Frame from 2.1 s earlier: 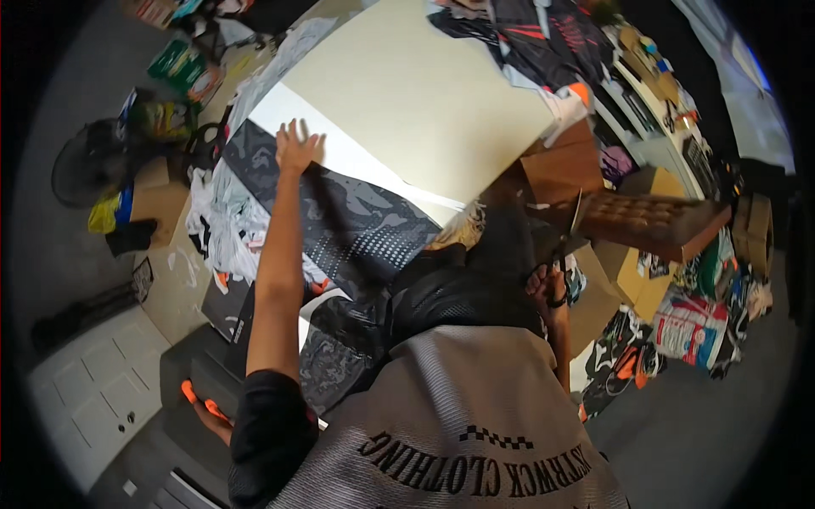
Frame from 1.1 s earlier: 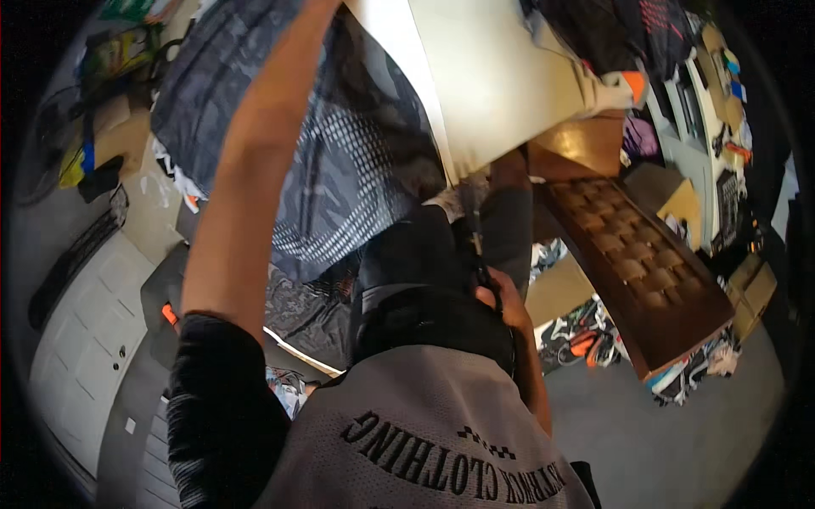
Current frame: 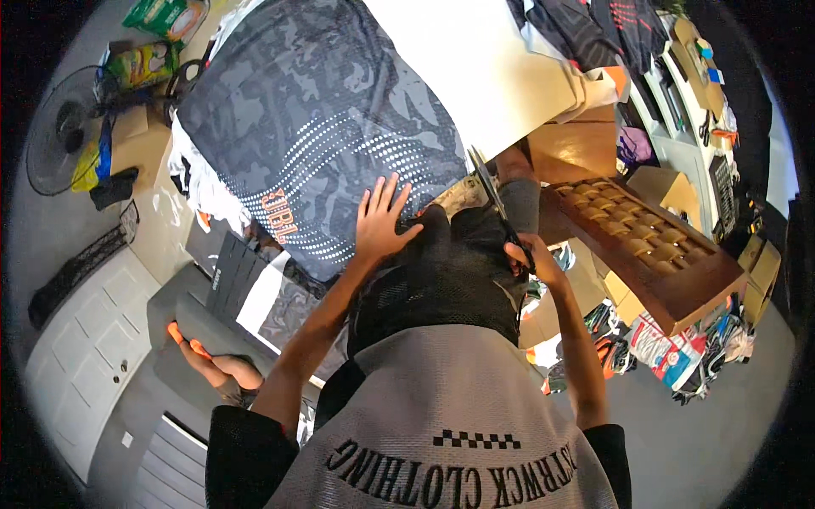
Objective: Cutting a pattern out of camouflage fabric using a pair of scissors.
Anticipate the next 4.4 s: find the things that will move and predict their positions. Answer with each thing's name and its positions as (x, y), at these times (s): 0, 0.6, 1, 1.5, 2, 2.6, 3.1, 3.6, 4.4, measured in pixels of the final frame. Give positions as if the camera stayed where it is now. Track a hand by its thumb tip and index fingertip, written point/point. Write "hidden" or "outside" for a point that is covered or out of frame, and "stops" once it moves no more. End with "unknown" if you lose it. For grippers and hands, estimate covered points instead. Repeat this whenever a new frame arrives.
large black-handled scissors: (500, 210) (501, 181) (489, 127) (482, 129) (482, 134) (482, 137) (484, 139) stops
dark camouflage fabric with white border: (325, 134) (318, 114) (294, 88) (287, 88) (288, 88) (289, 90) stops
left hand: (416, 221)/(406, 183) (452, 104)/(461, 76) (440, 70)/(455, 26) (442, 75)/(461, 22) (439, 76)/(462, 31) (444, 81)/(466, 35) (444, 83)/(464, 38) unknown
right hand: (505, 246)/(514, 257) (507, 222)/(515, 228) (488, 177)/(504, 185) (477, 174)/(496, 183) (474, 177)/(491, 184) (475, 180)/(493, 190) (479, 183)/(498, 194) (488, 182)/(506, 193) (487, 186)/(508, 199)

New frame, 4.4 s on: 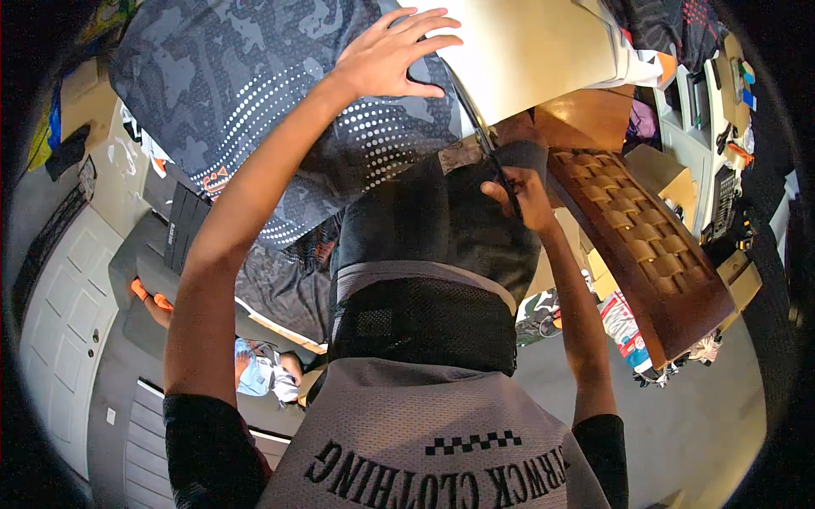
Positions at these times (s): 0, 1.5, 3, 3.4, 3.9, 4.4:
large black-handled scissors: (486, 143) (482, 143) (485, 146) (480, 124) stops
dark camouflage fabric with white border: (289, 95) hidden (306, 97) (304, 106) stops
right hand: (486, 187)/(507, 199) (476, 190)/(493, 200) (483, 192)/(499, 203) (481, 174)/(496, 186) (476, 170)/(491, 184) (475, 170)/(492, 187)

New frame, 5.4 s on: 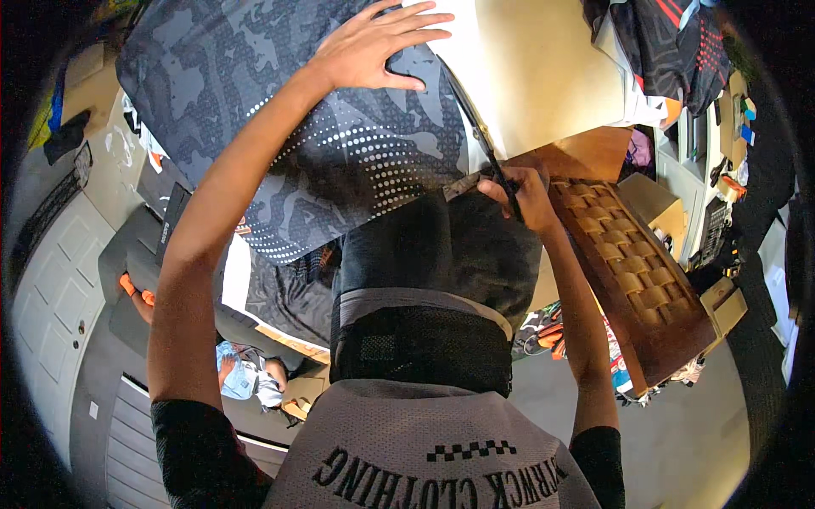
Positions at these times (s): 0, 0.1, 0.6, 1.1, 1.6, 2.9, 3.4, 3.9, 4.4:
large black-handled scissors: (484, 139) (483, 139) (482, 127) (477, 121) (478, 122) (466, 128) (466, 109) stops
dark camouflage fabric with white border: hidden hidden (312, 114) (311, 118) (310, 114) (301, 99) (302, 104) hidden hidden
right hand: (481, 188)/(495, 202) (482, 188)/(497, 200) (479, 179)/(491, 188) (475, 171)/(490, 180) (477, 175)/(491, 179) (463, 173)/(479, 185) (462, 159)/(477, 167) stops

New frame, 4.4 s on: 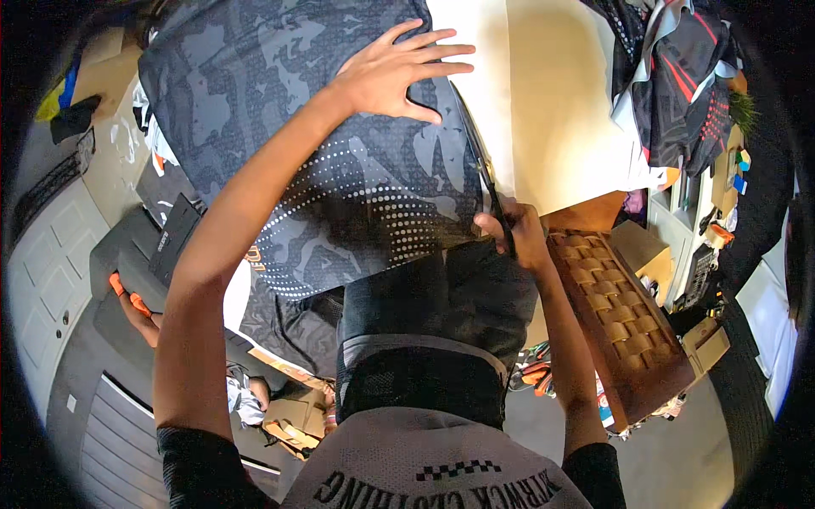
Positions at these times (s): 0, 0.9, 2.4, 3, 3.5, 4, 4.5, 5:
large black-handled scissors: (486, 176) (483, 177) (455, 239) (484, 215) (494, 210) (511, 228) (499, 238) (493, 226)
dark camouflage fabric with white border: hidden (322, 133) (284, 173) (282, 172) (320, 110) (328, 127) (304, 124) (307, 125)
right hand: (477, 221)/(489, 229) (474, 223)/(487, 233) (448, 268)/(458, 291) (464, 237)/(463, 262) (472, 257)/(478, 271) (502, 280)/(514, 288) (500, 285)/(518, 295) (489, 262)/(507, 274)

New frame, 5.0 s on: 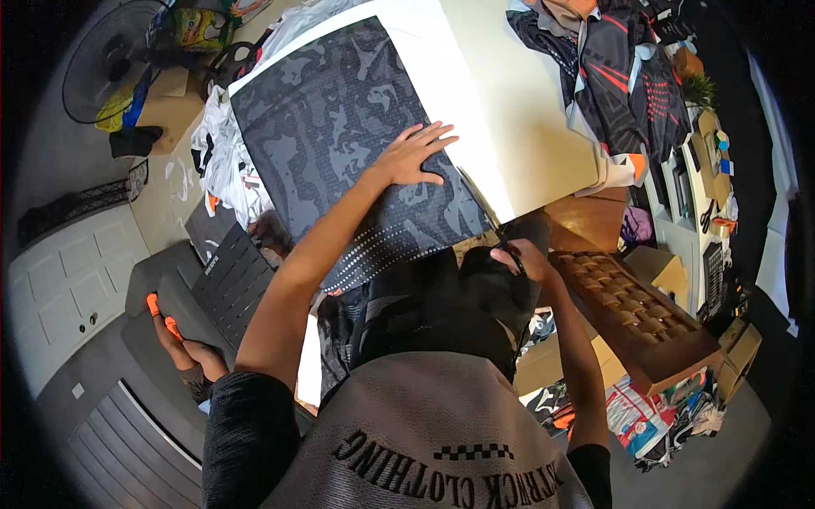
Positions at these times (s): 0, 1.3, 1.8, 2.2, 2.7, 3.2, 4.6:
large black-handled scissors: (494, 225) (485, 220) (486, 225) (486, 224) (485, 224) (485, 224) (461, 224)
dark camouflage fabric with white border: (357, 153) hidden (352, 161) (353, 165) (354, 171) (354, 172) (348, 165)
right hand: (495, 254)/(512, 266) (481, 243)/(492, 253) (479, 242)/(496, 254) (477, 239)/(493, 254) (476, 241)/(491, 257) (475, 241)/(487, 255) (455, 251)/(467, 259)

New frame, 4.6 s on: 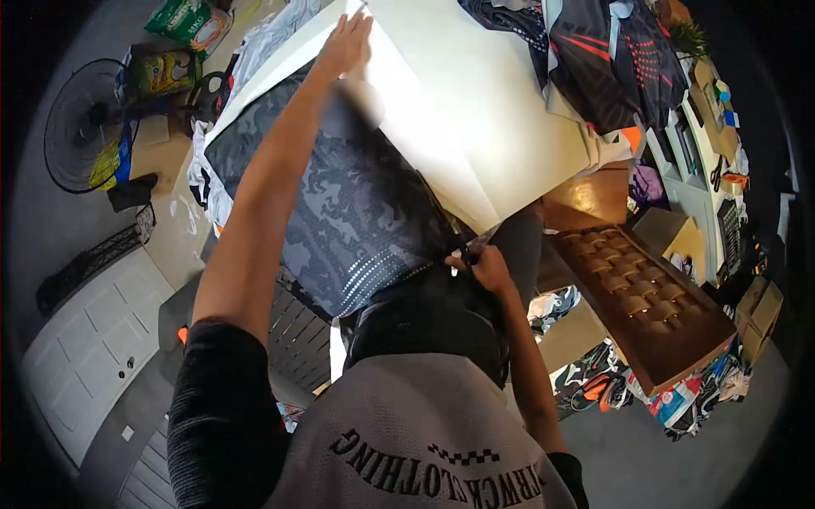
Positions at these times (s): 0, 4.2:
large black-handled scissors: (456, 233) (464, 214)

